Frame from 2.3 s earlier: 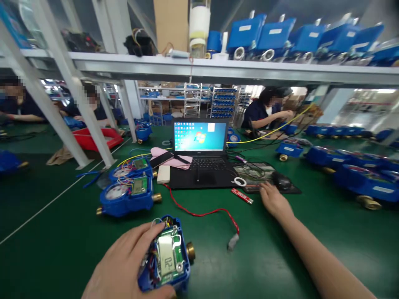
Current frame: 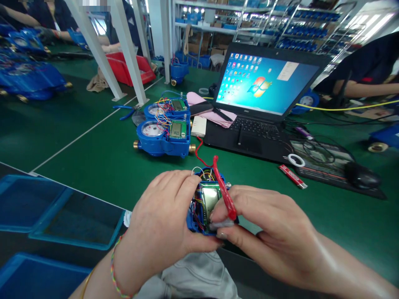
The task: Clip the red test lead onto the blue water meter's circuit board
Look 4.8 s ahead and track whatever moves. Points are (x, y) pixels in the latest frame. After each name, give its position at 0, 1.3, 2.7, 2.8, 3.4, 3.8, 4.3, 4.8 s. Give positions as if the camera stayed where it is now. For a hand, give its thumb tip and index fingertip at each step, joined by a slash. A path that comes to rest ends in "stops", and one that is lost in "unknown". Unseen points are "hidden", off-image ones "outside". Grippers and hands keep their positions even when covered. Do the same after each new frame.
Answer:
red test lead with grey connector: (223, 188) (210, 197) (219, 186) (219, 186) (214, 189) (211, 189) stops
left hand: (218, 232)/(204, 188) (205, 228)/(203, 195) (215, 227)/(203, 192) (214, 227)/(204, 192) (213, 227)/(204, 192) (210, 228)/(205, 196) (210, 234)/(203, 199) (208, 232)/(200, 203)

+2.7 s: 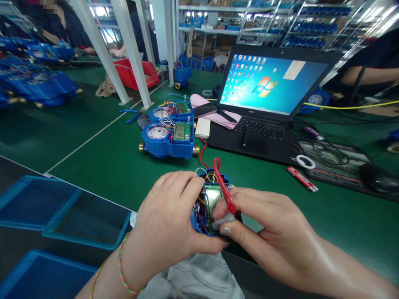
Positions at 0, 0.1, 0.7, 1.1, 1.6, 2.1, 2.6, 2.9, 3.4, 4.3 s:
red test lead with grey connector: (223, 188) (224, 188) (218, 191) (215, 190) stops
left hand: (220, 229)/(208, 193) (219, 230)/(208, 193) (217, 229)/(208, 194) (214, 230)/(209, 198) (214, 236)/(208, 200) (213, 234)/(204, 204) (211, 233)/(204, 204) (211, 232)/(207, 202) stops
right hand: (221, 217)/(221, 229) (221, 217)/(223, 229) (221, 217)/(220, 229) (222, 216)/(219, 232) (226, 216)/(215, 225) (223, 220)/(214, 226) (224, 219)/(215, 227) (222, 218)/(210, 224) (223, 217)/(212, 223) (227, 217)/(214, 225)

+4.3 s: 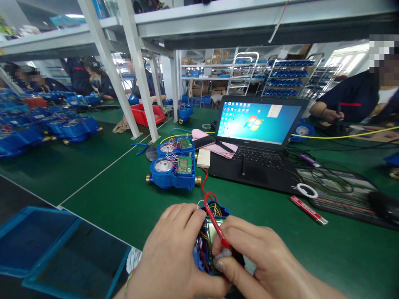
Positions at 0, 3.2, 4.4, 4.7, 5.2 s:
red test lead with grey connector: (216, 225) (278, 198) (280, 188) (278, 185) (239, 222)
blue water meter with open circuit board: (173, 173) (173, 173) (180, 228) (184, 239) (166, 293)
left hand: (216, 272)/(210, 235) (247, 258)/(248, 221) (170, 245)/(168, 201) (177, 259)/(168, 206) outside
right hand: (229, 252)/(217, 261) (299, 195)/(293, 191) (289, 196)/(287, 197) (290, 200)/(278, 191) outside/(221, 271)

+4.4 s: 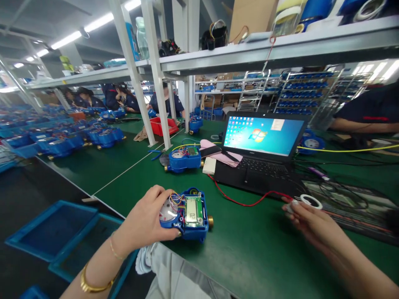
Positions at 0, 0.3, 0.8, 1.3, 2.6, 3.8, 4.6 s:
red test lead with grey connector: (276, 194) (268, 188) (215, 196) (225, 186) (203, 206) (197, 208) (203, 202)
blue water meter with open circuit board: (183, 215) (184, 223) (169, 232) (169, 232) (185, 222) stops
left hand: (174, 228)/(175, 195) (179, 240)/(174, 198) (209, 247)/(209, 259) (173, 229)/(187, 234) (196, 251)/(183, 205) (194, 244)/(186, 208) (193, 245)/(185, 208)
right hand: (283, 201)/(283, 203) (275, 200)/(270, 195) (207, 233)/(203, 225) (213, 216)/(209, 212) (199, 233)/(195, 232) (195, 233)/(192, 234) (197, 227)/(196, 229)

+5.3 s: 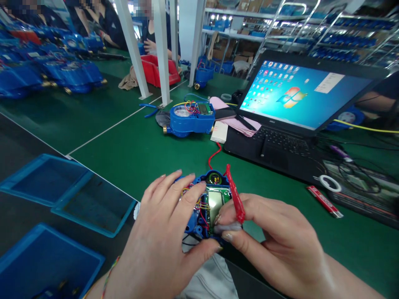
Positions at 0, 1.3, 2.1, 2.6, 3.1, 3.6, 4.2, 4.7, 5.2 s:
red test lead with grey connector: (234, 191) (226, 200) (227, 194) (226, 197) (225, 199) (358, 143) (301, 203) (339, 178) (247, 195)
blue water meter with open circuit board: (201, 208) (202, 208) (202, 209) (202, 205) (203, 205) (207, 207) (207, 230) (207, 230) (203, 213)
left hand: (213, 236)/(206, 189) (210, 236)/(206, 191) (215, 239)/(208, 190) (213, 236)/(207, 191) (214, 237)/(208, 191) (212, 231)/(206, 184) (258, 273)/(258, 294) (226, 289)/(234, 297) (214, 235)/(201, 187)
right hand: (224, 226)/(221, 229) (223, 231)/(220, 237) (225, 228)/(217, 230) (226, 229)/(219, 231) (228, 234)/(218, 233) (335, 197)/(330, 187) (286, 281)/(285, 264) (283, 226)/(287, 216) (234, 230)/(230, 234)

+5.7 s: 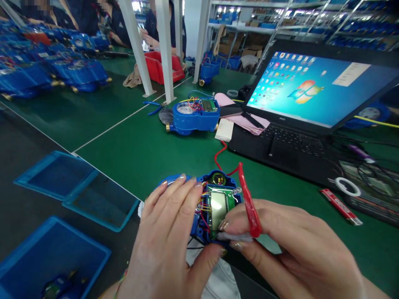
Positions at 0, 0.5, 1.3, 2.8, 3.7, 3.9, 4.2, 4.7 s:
red test lead with grey connector: (248, 201) (245, 204) (230, 209) (225, 205) (224, 206) (223, 205) stops
left hand: (215, 237)/(204, 191) (212, 238)/(204, 192) (211, 235)/(205, 193) (212, 237)/(205, 196) (208, 234)/(204, 194) stops
right hand: (234, 237)/(224, 236) (236, 242)/(222, 240) (229, 237)/(222, 246) (229, 236)/(220, 243) (230, 235)/(222, 244) (231, 234)/(222, 242) (231, 237)/(225, 247) (230, 234)/(226, 248)

